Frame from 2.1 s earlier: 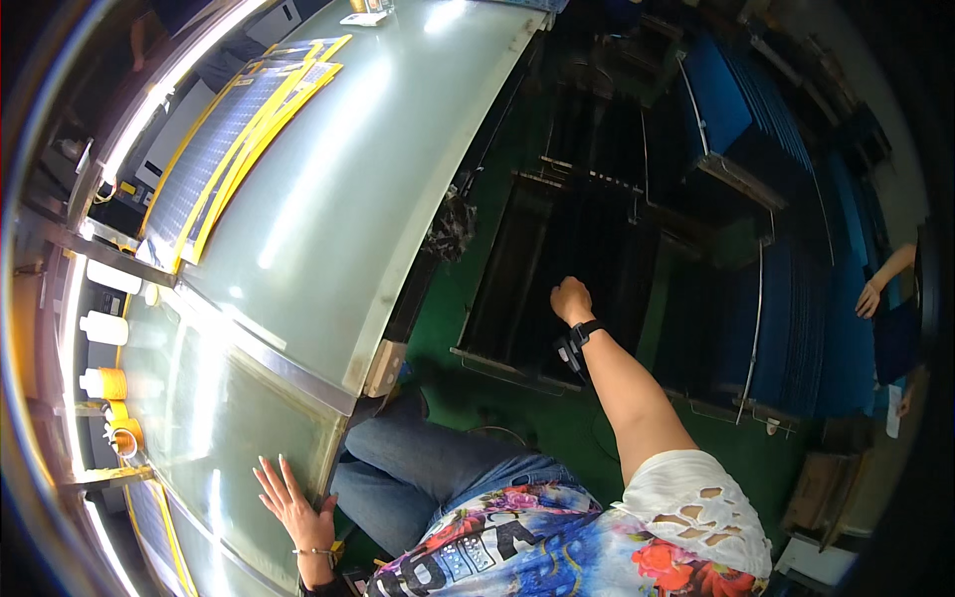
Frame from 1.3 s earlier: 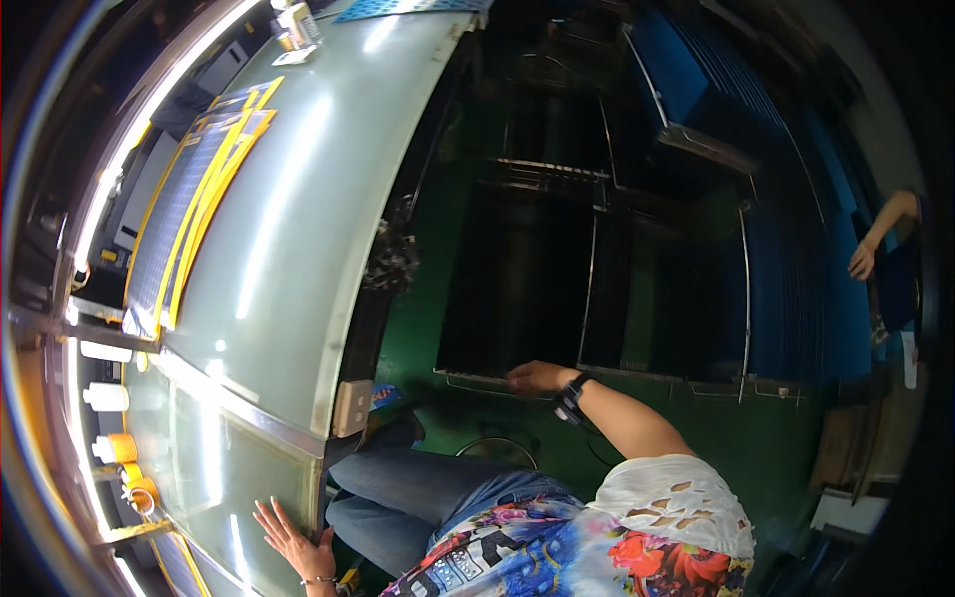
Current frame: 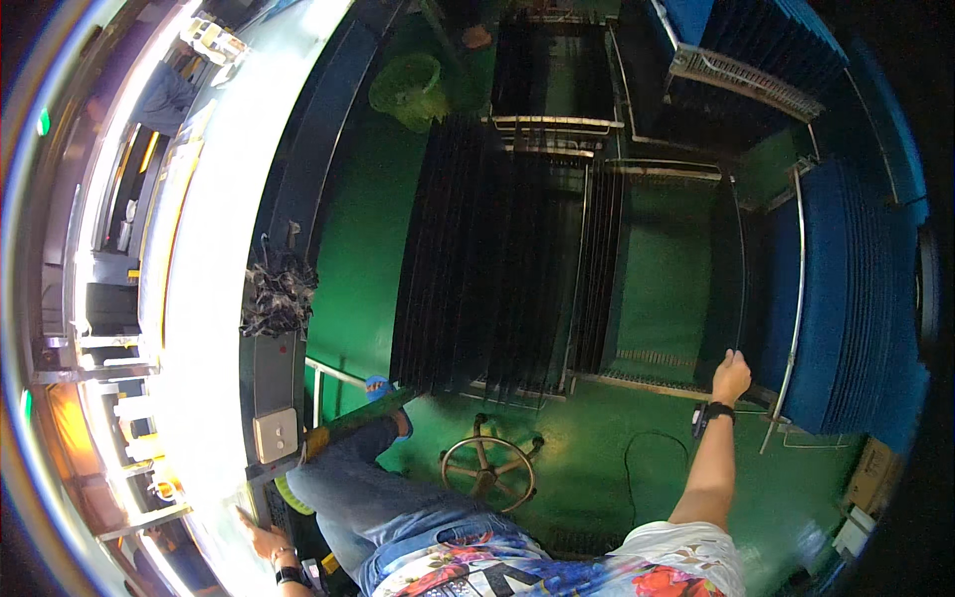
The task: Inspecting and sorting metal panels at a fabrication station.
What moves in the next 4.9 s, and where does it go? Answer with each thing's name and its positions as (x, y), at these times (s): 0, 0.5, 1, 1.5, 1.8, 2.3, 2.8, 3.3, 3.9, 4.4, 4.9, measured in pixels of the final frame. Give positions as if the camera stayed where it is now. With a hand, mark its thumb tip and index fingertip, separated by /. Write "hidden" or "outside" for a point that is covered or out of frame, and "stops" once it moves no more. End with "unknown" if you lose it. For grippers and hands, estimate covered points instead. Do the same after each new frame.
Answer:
blue metal panel: (722, 281) (722, 281) (722, 281) (722, 281) (705, 315) (778, 315) (131, 394) (182, 459) (231, 494) (250, 487) (256, 477)
blue metal panel: hidden hidden hidden hidden hidden hidden hidden hidden hidden (90, 223) (136, 267)
transparent film with black pattern: hidden hidden hidden hidden hidden hidden hidden hidden hidden (88, 228) (128, 279)
left hand: (273, 535)/(233, 511) (272, 533)/(233, 509) (264, 535)/(227, 511) (262, 536)/(224, 513) (260, 532)/(224, 509) (281, 523)/(246, 507) (252, 526)/(213, 516) (254, 548)/(261, 525) (264, 546)/(269, 519) (295, 549)/(302, 534) (288, 553)/(296, 540)
right hand: (731, 350)/(733, 358) (722, 363)/(733, 349) (617, 393)/(620, 390) (716, 343)/(734, 336) (724, 351)/(726, 356) (830, 360)/(824, 375) (322, 414)/(315, 392) (248, 491)/(250, 488) (278, 525)/(259, 532) (76, 247)/(89, 252) (161, 292)/(157, 267)

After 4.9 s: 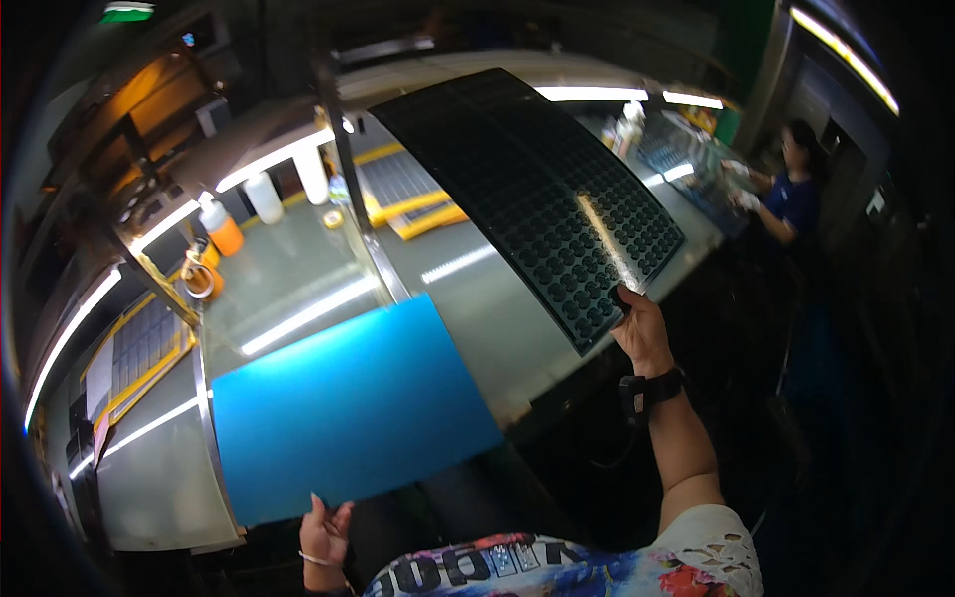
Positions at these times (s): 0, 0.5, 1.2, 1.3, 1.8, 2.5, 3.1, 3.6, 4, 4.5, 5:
blue metal panel: (537, 201) (591, 296) (530, 315) stops
transparent film with black pattern: (537, 201) (585, 292) (529, 312) stops
left hand: (308, 493)/(326, 488) (304, 491)/(322, 489) (306, 493)/(330, 493) (305, 500)/(333, 507) (465, 399)/(455, 368) (519, 387)/(502, 338) (524, 385)/(507, 337) unknown
right hand: (619, 287)/(614, 266) (636, 375)/(636, 354) (624, 367)/(597, 351) (614, 390)/(594, 364) (554, 444)/(554, 412) (606, 370)/(609, 351) (647, 343)/(656, 353) (569, 429)/(573, 394) (565, 439)/(568, 399) (568, 439)/(570, 401) (568, 424)/(567, 400)

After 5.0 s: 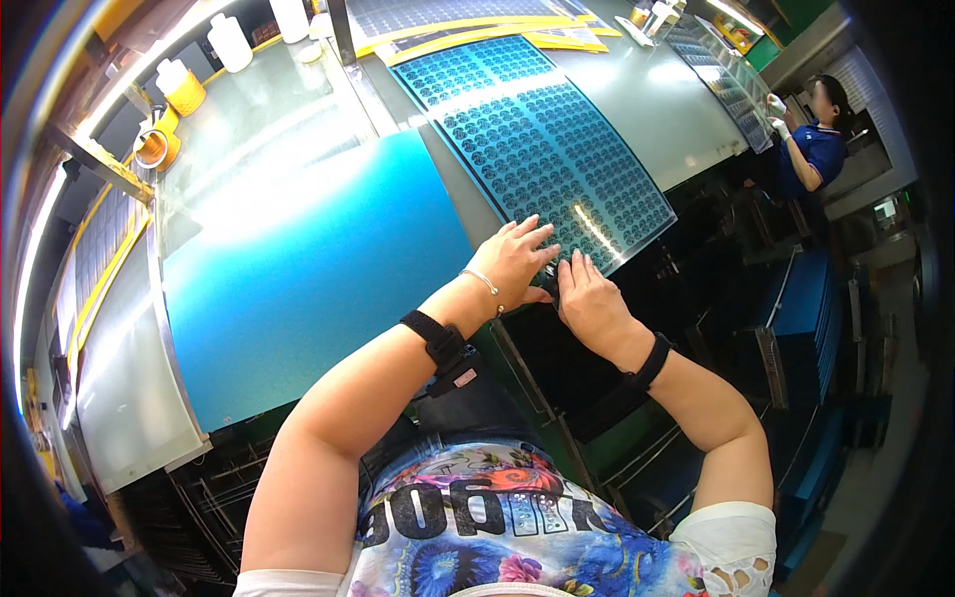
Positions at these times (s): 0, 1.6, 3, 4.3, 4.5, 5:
transparent film with black pattern: (534, 152) (398, 219) (303, 279) (291, 284) (280, 293) (308, 293)
left hand: (543, 297)/(557, 247) (235, 266)/(239, 262) (192, 412)/(194, 412) (209, 416)/(202, 409) (210, 426)/(200, 418) (216, 431)/(211, 409)
right hand: (568, 293)/(569, 264) (588, 296)/(588, 263) (487, 307)/(500, 293) (510, 292)/(522, 293) (501, 292)/(514, 294) (504, 306)/(495, 266)

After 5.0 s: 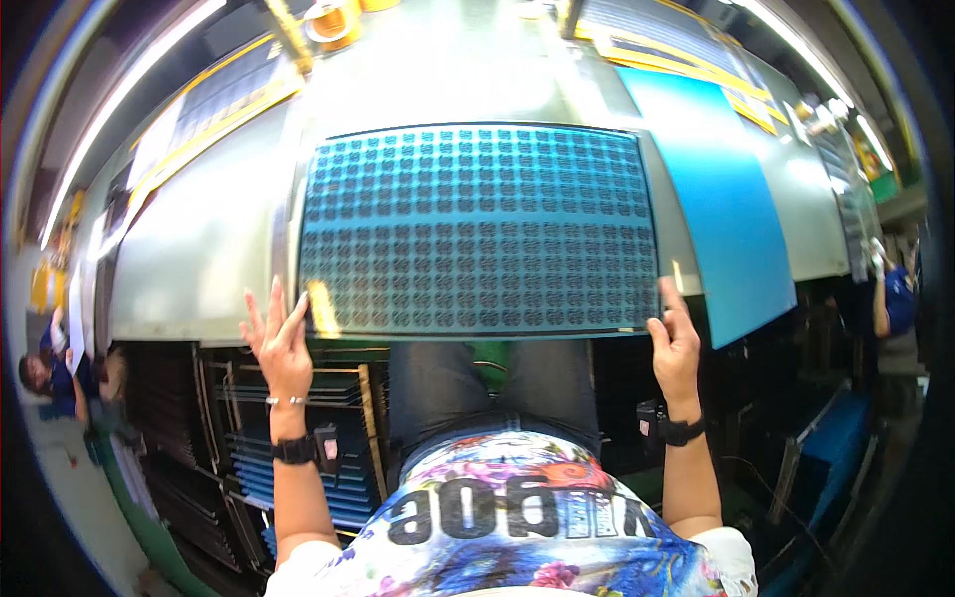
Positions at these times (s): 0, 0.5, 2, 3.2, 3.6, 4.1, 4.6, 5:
blue metal panel: (719, 194) (719, 194) (719, 194) (709, 196) (845, 231) (729, 228) (715, 227) (702, 234)
transparent film with black pattern: hidden hidden hidden hidden hidden (742, 237) (727, 233) (712, 238)
left hand: (297, 324)/(304, 299) (304, 319)/(311, 298) (502, 355)/(503, 286) (493, 271)/(471, 183) (633, 200)/(600, 159) (681, 242)/(715, 265) (692, 253)/(715, 274) (685, 274)/(693, 282)
right hand: (653, 323)/(665, 285) (653, 182)/(638, 148) (655, 335)/(656, 307) (770, 303)/(757, 298) (859, 365)/(861, 349) (671, 376)/(696, 350) (734, 340)/(761, 320) (754, 342)/(774, 339)

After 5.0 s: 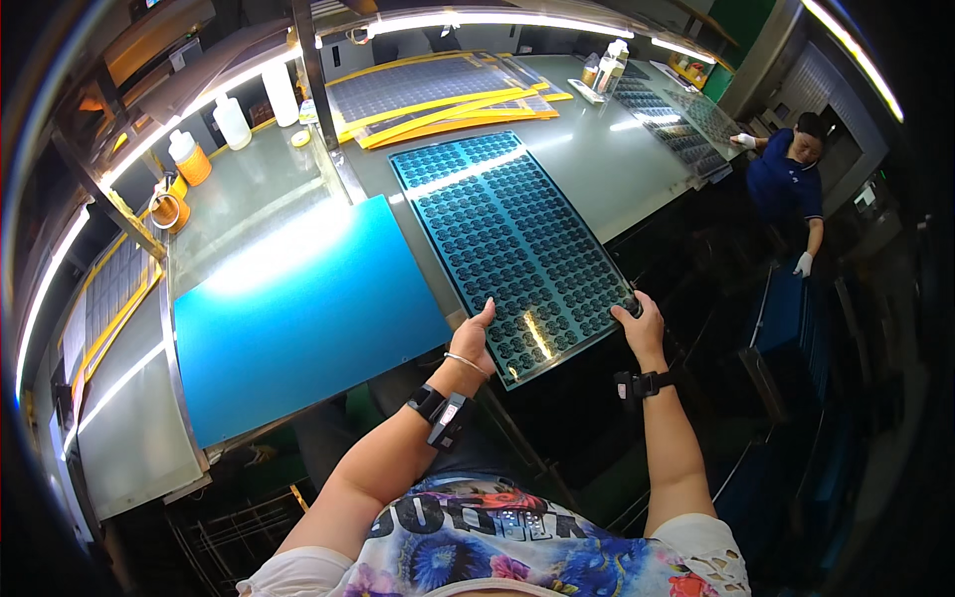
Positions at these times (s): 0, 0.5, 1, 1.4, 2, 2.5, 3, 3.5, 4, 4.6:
blue metal panel: (510, 251) (512, 253) (507, 254) (524, 235) (513, 223) stops
transparent film with black pattern: (510, 251) (512, 253) (510, 254) (499, 195) (455, 213) (308, 340) (311, 326) (309, 322) (303, 321) (320, 330)
left hand: (490, 297)/(508, 298) (492, 302)/(495, 301) (492, 302)/(492, 300) (487, 281)/(502, 276) (250, 260)/(260, 243) (228, 418)/(230, 404) (195, 438)/(196, 440) (201, 429)/(198, 426) (212, 443)/(203, 437) (217, 448)/(217, 429)
right hand: (614, 308)/(637, 292) (615, 312)/(641, 304) (618, 304)/(624, 304) (614, 298)/(609, 292) (631, 143)/(615, 136) (449, 383)/(448, 387) (458, 334)/(466, 332) (466, 332)/(475, 333) (474, 325)/(483, 329) (454, 327)/(425, 304)

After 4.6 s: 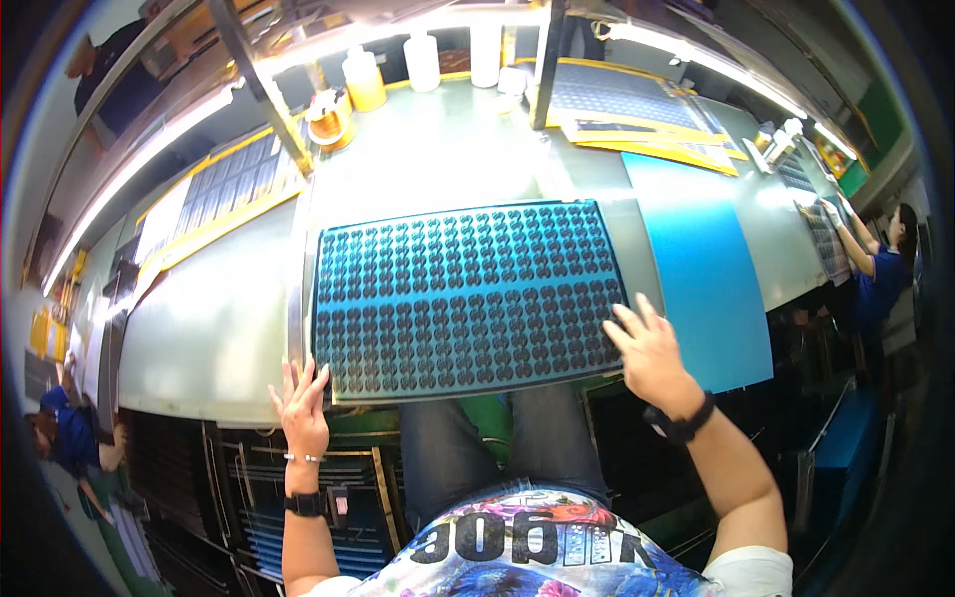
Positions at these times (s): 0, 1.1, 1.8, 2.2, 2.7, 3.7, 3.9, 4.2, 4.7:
blue metal panel: (466, 298) (466, 298) (466, 298) (486, 312) (768, 67) hidden hidden hidden hidden
blue metal panel: (701, 269) (701, 269) (701, 269) (701, 269) (701, 269) (684, 269) (673, 286) (661, 340) (797, 517)
transparent film with black pattern: (466, 298) (466, 298) (466, 298) (479, 309) (754, 65) hidden hidden hidden hidden
left hand: (321, 392)/(328, 372) (352, 244)/(335, 223) (395, 288)/(378, 260) (388, 391)/(409, 382) (698, 192)/(696, 160) (525, 378)/(554, 326) (518, 375)/(548, 320) (506, 355)/(542, 306) (460, 358)/(457, 340)
right hand: (629, 353)/(613, 321) (605, 232)/(599, 204) (645, 403)/(651, 376) (639, 398)/(627, 378) (784, 309)/(784, 271) (759, 343)/(765, 348) (726, 390)/(719, 390) (691, 435)/(683, 423) (739, 560)/(740, 558)

